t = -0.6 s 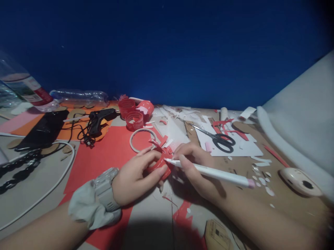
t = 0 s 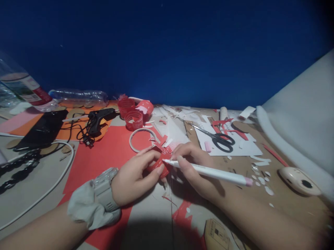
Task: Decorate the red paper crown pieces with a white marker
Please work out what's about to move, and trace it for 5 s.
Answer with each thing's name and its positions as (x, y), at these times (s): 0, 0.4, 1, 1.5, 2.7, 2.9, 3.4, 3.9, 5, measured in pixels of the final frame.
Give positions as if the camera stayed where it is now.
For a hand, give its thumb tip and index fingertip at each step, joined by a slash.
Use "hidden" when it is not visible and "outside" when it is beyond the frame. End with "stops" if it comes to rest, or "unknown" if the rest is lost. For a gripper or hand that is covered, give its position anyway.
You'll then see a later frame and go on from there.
white marker with pink end: (208, 171) (208, 169) (213, 167) (216, 163) (202, 155) (200, 157) (190, 161) (188, 161) (213, 171)
red paper crown ring: (160, 160) (160, 160) (160, 159) (164, 158) (165, 154) (163, 151) (159, 157) (156, 151) (166, 158)
left hand: (163, 165)/(164, 169) (163, 165)/(165, 169) (168, 167)/(167, 166) (167, 166)/(170, 158) (165, 168)/(169, 158) (161, 167)/(169, 155) (165, 178)/(169, 173) (161, 154)/(164, 157) (169, 168)/(172, 157)
right hand: (175, 157)/(176, 164) (176, 154)/(176, 162) (183, 149)/(181, 159) (190, 144)/(185, 150) (180, 139)/(174, 135) (178, 138)/(177, 144) (166, 155)/(174, 146) (166, 156)/(176, 145) (188, 153)/(182, 150)

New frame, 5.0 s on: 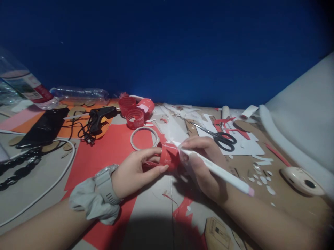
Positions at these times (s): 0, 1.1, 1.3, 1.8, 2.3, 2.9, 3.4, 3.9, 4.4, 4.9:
white marker with pink end: (215, 169) (213, 171) (217, 168) (216, 167) (213, 168) (211, 175) (208, 170) (211, 167) (211, 168) (210, 165)
left hand: (170, 166)/(173, 155) (168, 164)/(167, 153) (169, 166)/(166, 155) (168, 166)/(168, 158) (168, 166)/(170, 160) (167, 163)/(168, 162) (167, 163)/(169, 161) stops
right hand: (189, 151)/(183, 148) (182, 152)/(186, 163) (185, 151)/(187, 161) (185, 151)/(186, 161) (182, 152)/(184, 162) (179, 158)/(182, 166) (177, 156)/(183, 164) (179, 153)/(184, 162) (179, 153)/(185, 163) (181, 151)/(184, 161)

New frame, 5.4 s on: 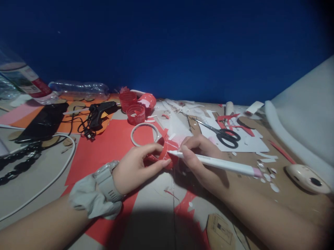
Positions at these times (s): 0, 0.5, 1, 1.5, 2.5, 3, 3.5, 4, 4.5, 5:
white marker with pink end: (214, 162) (223, 165) (222, 171) (219, 169) (221, 167) (220, 166) (220, 166) (220, 164) (220, 165) (224, 166)
red paper crown ring: (165, 153) (168, 157) stops
left hand: (170, 160)/(171, 159) (175, 165)/(174, 165) (170, 164)/(165, 171) (171, 166)/(171, 167) (172, 164)/(170, 168) (172, 164)/(170, 169) (172, 164)/(169, 169) (172, 164)/(168, 172) (171, 164)/(171, 168) (174, 166)/(173, 170)
right hand: (183, 148)/(186, 157) (193, 147)/(185, 156) (184, 153)/(184, 163) (180, 153)/(183, 163) (184, 150)/(184, 160) (183, 149)/(184, 159) (183, 149)/(183, 159) (183, 148)/(185, 159) (184, 148)/(185, 160) (191, 150)/(186, 160)

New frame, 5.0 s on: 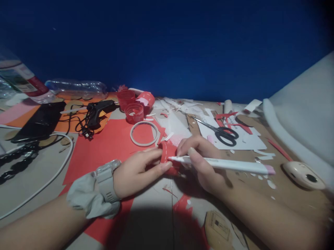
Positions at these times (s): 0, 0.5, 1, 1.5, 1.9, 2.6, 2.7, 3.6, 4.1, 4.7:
white marker with pink end: (221, 164) (220, 174) (219, 167) (217, 168) (221, 167) (219, 168) (218, 168) (223, 169) (220, 170) (222, 167)
left hand: (173, 165)/(171, 169) (168, 165)/(163, 172) (169, 163)/(164, 172) (170, 164)/(168, 171) (171, 165)/(165, 173) (170, 166)/(167, 173) (170, 166)/(167, 173) (171, 167)/(163, 176) stops
right hand: (189, 148)/(184, 158) (178, 158)/(181, 166) (179, 152)/(183, 162) (178, 153)/(182, 162) (184, 150)/(184, 162) (179, 154)/(182, 163) (179, 152)/(181, 162) (187, 153)/(185, 162) (180, 156)/(182, 166) (184, 151)/(184, 163)

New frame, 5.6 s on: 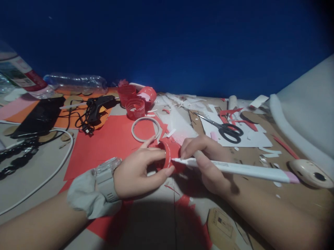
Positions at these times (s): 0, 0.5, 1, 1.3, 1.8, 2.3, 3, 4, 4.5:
white marker with pink end: (235, 169) (231, 171) (228, 170) (229, 169) (247, 180) (240, 177) (231, 174) (231, 173) (232, 168)
left hand: (175, 169)/(171, 175) (173, 168)/(170, 174) (174, 167)/(169, 174) (175, 168)/(170, 175) (178, 174)/(170, 177) (177, 172)/(173, 171) (174, 166)/(165, 172) (174, 166)/(165, 173) (175, 167)/(169, 174)
right hand: (195, 152)/(189, 163) (189, 154)/(185, 163) (183, 153)/(185, 163) (185, 152)/(185, 162) (204, 158)/(192, 162) unknown

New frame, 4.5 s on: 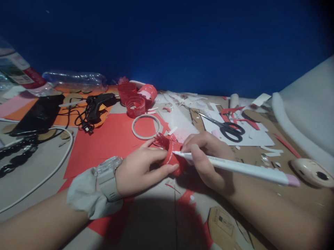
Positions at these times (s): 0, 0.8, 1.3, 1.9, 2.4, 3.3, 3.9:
white marker with pink end: (235, 167) (240, 170) (233, 172) (228, 169) (229, 168) (231, 159) (231, 154)
left hand: (176, 165)/(169, 173) (177, 166)/(173, 173) (172, 164)/(166, 174) (174, 163)/(170, 175) (174, 163)/(170, 176) (175, 166)/(175, 174) (176, 165)/(177, 173)
right hand: (187, 148)/(188, 157) (194, 152)/(188, 159) (188, 155)/(189, 165) (188, 152)/(189, 163) (187, 149)/(189, 161) (188, 140)/(189, 153) (193, 136)/(192, 150)

